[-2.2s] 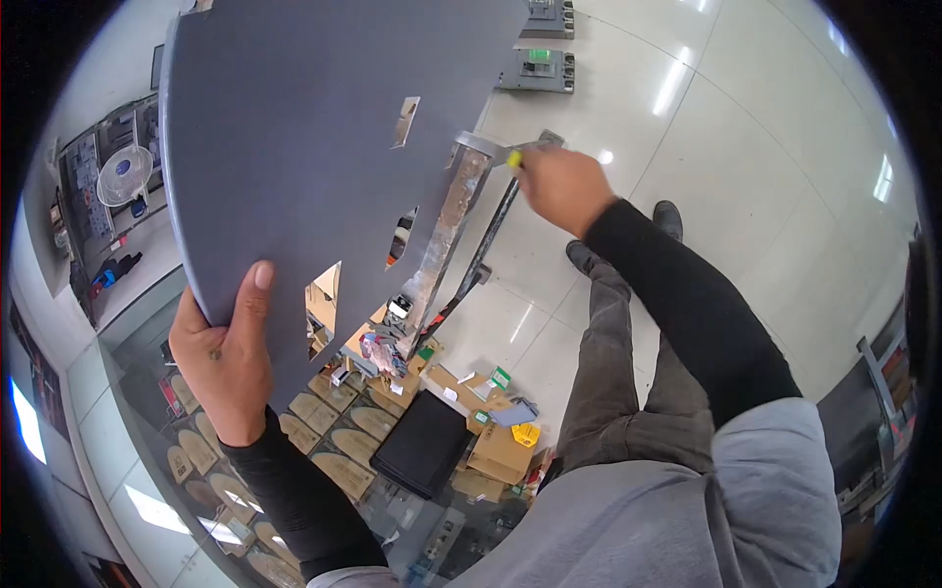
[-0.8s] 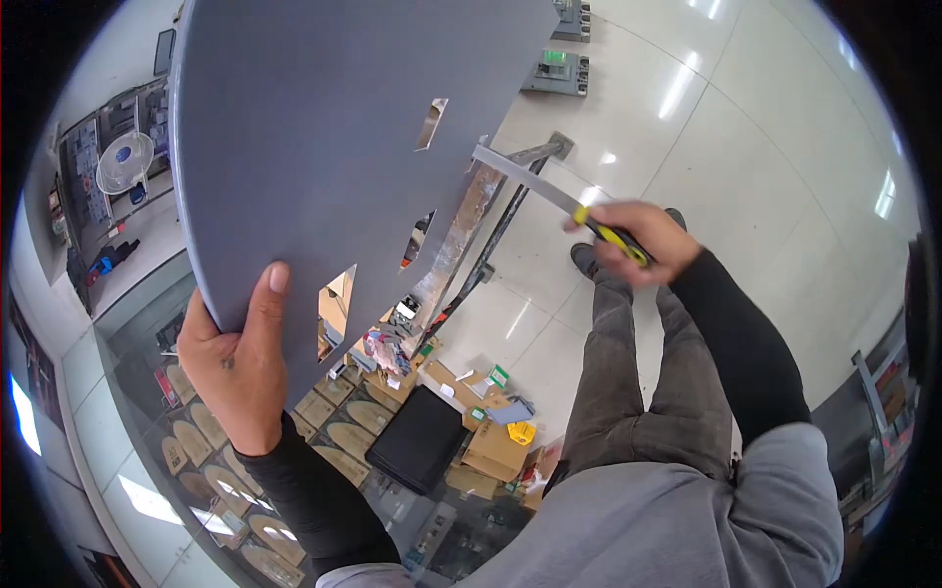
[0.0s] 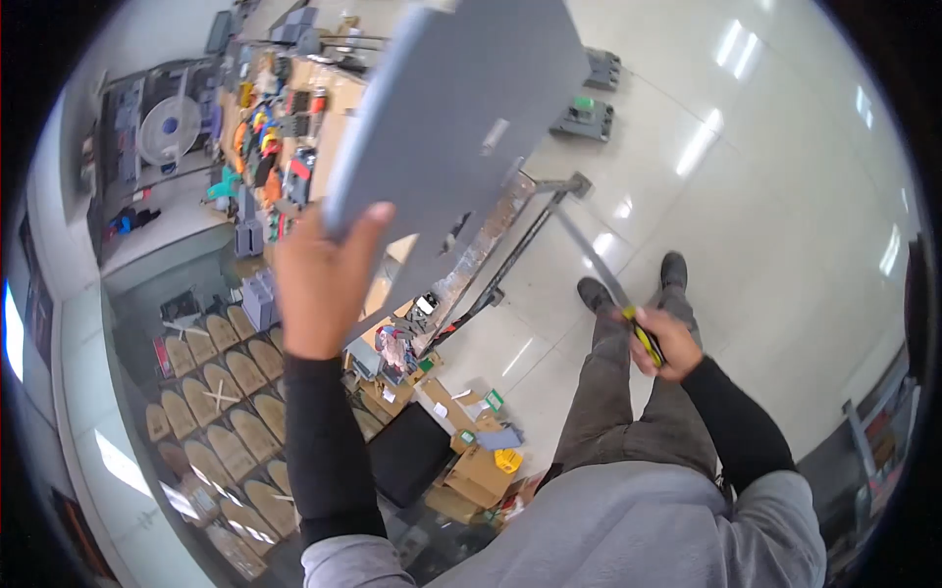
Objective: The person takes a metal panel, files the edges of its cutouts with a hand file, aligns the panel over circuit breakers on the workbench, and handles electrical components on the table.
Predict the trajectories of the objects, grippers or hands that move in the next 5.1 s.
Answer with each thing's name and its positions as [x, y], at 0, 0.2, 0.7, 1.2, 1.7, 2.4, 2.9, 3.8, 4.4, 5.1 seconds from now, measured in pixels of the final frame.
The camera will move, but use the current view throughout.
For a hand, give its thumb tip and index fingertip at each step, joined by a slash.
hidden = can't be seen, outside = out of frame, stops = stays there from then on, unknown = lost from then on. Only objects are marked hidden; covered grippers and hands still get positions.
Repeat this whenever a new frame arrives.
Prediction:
grey metal panel with cutouts: [459, 125] [528, 229] [436, 288] [453, 357] [433, 378] [430, 400] [425, 420] [350, 216] [399, 156] [433, 130]
hand file with black and yellow handle: [615, 291] [705, 332] [721, 256] [787, 299] [799, 328] [800, 368] [803, 381] [640, 283] [581, 241] [573, 229]
left hand: [394, 212]/[367, 222] [547, 312]/[525, 318] [305, 422]/[324, 389] [381, 437]/[403, 410] [370, 453]/[389, 423] [377, 465]/[392, 436] [378, 481]/[391, 453] [299, 262]/[308, 271] [349, 195]/[339, 200] [372, 187]/[344, 195]
right hand: [639, 308]/[618, 323] [698, 359]/[706, 367] [700, 280]/[687, 272] [739, 373]/[719, 320] [739, 399]/[723, 340] [735, 429]/[721, 371] [735, 438]/[724, 377] [650, 318]/[662, 311] [598, 266]/[608, 261] [588, 248]/[598, 249]

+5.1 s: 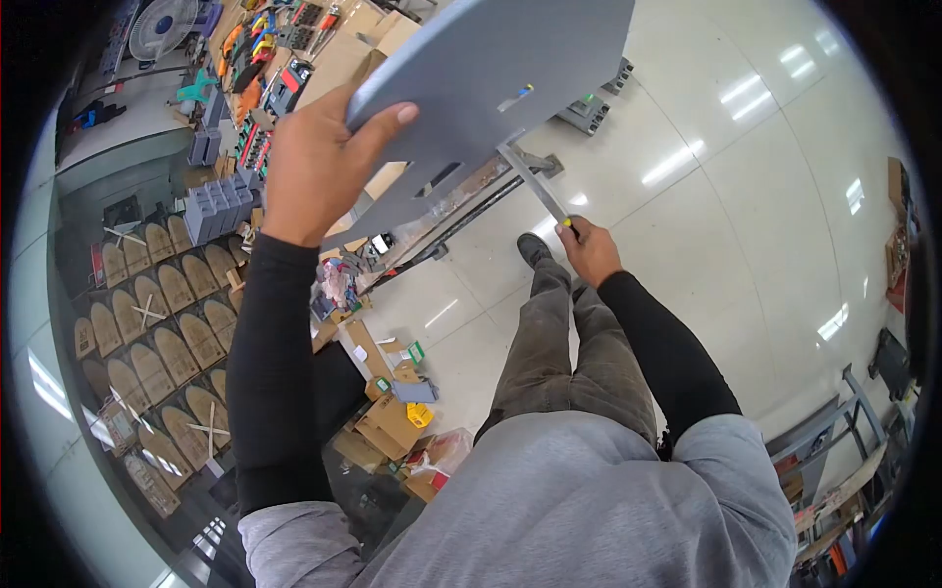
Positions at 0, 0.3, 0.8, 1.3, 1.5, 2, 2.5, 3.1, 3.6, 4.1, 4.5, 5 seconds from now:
grey metal panel with cutouts: [486, 81] [482, 89] [468, 95] [467, 88] [469, 94] [477, 79] [493, 71] [511, 71] [469, 130] [454, 351] [339, 436] [251, 433]
hand file with black and yellow handle: [552, 206] [544, 194] [540, 186] [541, 194] [523, 181] [540, 201] [522, 165] [587, 245] [671, 229] [789, 401] [755, 457] [706, 459]
left hand: [410, 113]/[370, 113] [406, 110]/[369, 118] [401, 112]/[365, 119] [399, 103]/[367, 112] [404, 106]/[372, 112] [401, 110]/[365, 122] [407, 112]/[370, 125] [411, 122]/[377, 128] [178, 269]/[227, 244] [238, 360]/[276, 326] [219, 398]/[236, 370] [212, 419]/[219, 395]
right hand: [562, 227]/[569, 231] [551, 213]/[561, 219] [542, 199]/[555, 204] [552, 197]/[547, 216] [533, 177]/[527, 198] [545, 197]/[541, 220] [538, 185]/[547, 187] [599, 275]/[607, 280] [666, 263]/[644, 252] [720, 476]/[721, 447] [633, 538]/[641, 508] [552, 545]/[554, 523]

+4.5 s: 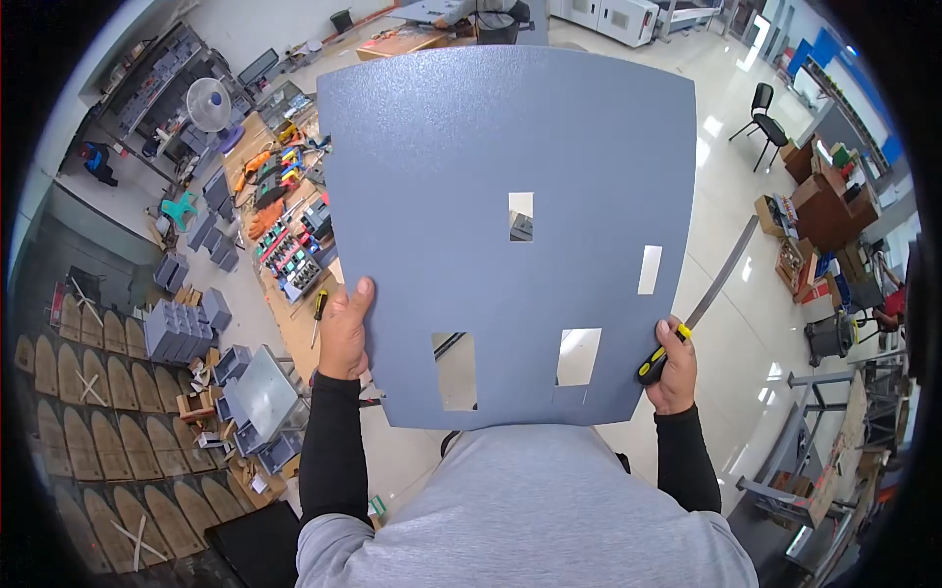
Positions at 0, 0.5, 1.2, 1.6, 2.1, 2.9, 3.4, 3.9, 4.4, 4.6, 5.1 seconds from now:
grey metal panel with cutouts: [512, 235] [437, 254] [219, 356] [239, 411] [307, 454] [216, 387] [208, 341] [201, 373] [290, 265] [272, 295] [287, 331]
hand file with black and yellow handle: [701, 310] [671, 305] [489, 254] [416, 210] [415, 201] [348, 189] [367, 182] stops
left hand: [362, 278]/[380, 270] [296, 337]/[315, 318] [214, 464]/[222, 453] [218, 465]/[237, 481] [283, 492]/[299, 517] [185, 422]/[205, 447] [169, 399]/[184, 402] [165, 416]/[178, 414] [216, 356]/[223, 340] [213, 330]/[220, 336] [229, 336]/[236, 342]
right hand: [663, 323]/[653, 315] [625, 326]/[616, 320] [480, 279]/[490, 283] [412, 212]/[421, 208] [399, 201]/[415, 200] [328, 188]/[327, 180] [277, 305]/[288, 283] [258, 356]/[269, 312] [383, 288]/[388, 290] [346, 340]/[361, 333] [343, 412]/[349, 407]

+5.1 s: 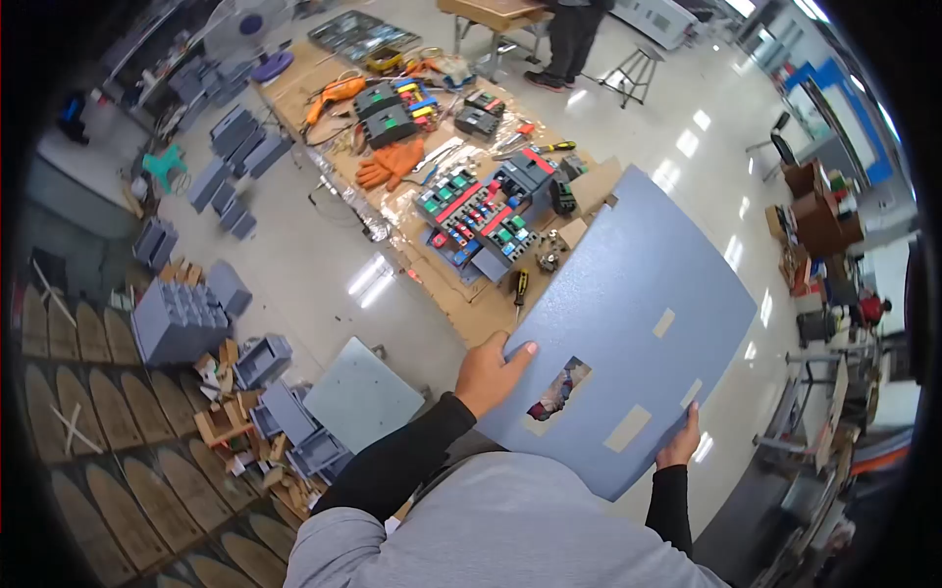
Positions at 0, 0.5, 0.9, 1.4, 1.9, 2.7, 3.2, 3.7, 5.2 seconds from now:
grey metal panel with cutouts: [636, 331] [555, 252] [449, 147] [462, 78] [463, 101] [470, 122] [466, 128] [475, 126] [476, 120]
open cardboard box: [595, 188] [595, 188] [595, 188] [595, 188] [636, 212] [675, 250] [684, 270] [663, 255] [661, 259]
left hand: [532, 347]/[509, 353] [450, 237]/[438, 246] [320, 149]/[336, 159] [361, 58]/[365, 64] [387, 63]/[383, 69] [400, 83]/[394, 89] [399, 89]/[390, 97] [413, 87]/[402, 97] [407, 91]/[402, 95]
right hand: [695, 403]/[680, 399] [622, 332]/[615, 342] [518, 193]/[511, 202] [568, 194]/[557, 197] [618, 268]/[610, 278] [687, 304]/[684, 313] [682, 316]/[681, 325] [664, 303]/[663, 310] [662, 291]/[655, 305]

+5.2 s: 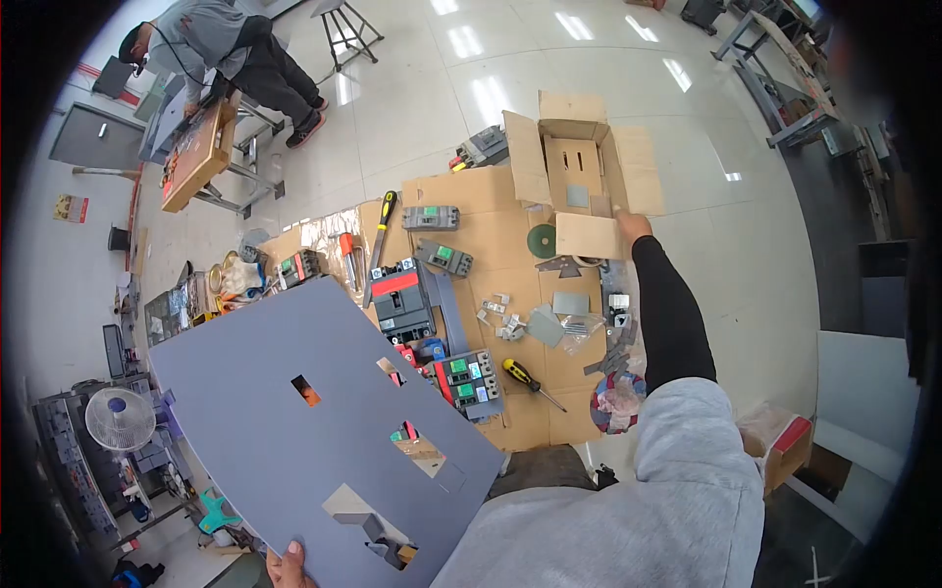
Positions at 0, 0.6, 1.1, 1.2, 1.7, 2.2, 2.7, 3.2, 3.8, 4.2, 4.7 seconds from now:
grey metal panel with cutouts: [324, 426] [308, 404] [405, 364] [408, 356] [404, 340] [409, 336] stops
left hand: [293, 547]/[285, 521] [272, 526]/[271, 505] [334, 406]/[346, 419] [338, 398]/[350, 408] [334, 377]/[345, 384] [342, 372]/[351, 376] [348, 381]/[357, 380] stops
right hand: [616, 207]/[623, 218] [459, 353]/[455, 352] [521, 361]/[524, 380] [518, 353]/[524, 372] [505, 331]/[514, 349] [505, 325]/[515, 342] [506, 334]/[517, 353] [505, 340]/[520, 363] stops

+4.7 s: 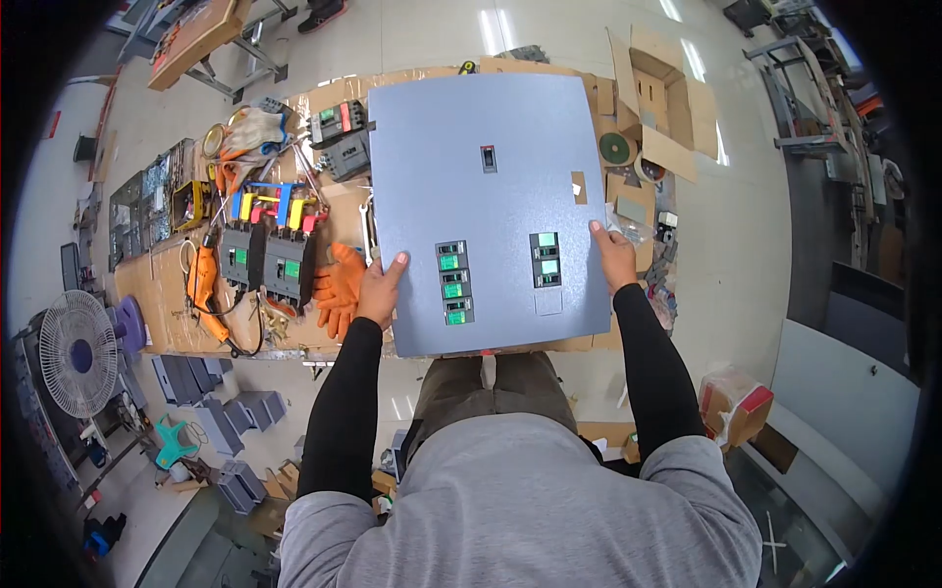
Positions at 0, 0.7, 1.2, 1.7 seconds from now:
left hand: [403, 255]/[405, 254] [396, 222]/[390, 233] [385, 210]/[387, 224] [389, 211]/[396, 221]
right hand: [594, 224]/[600, 252] [591, 182]/[587, 197] stops

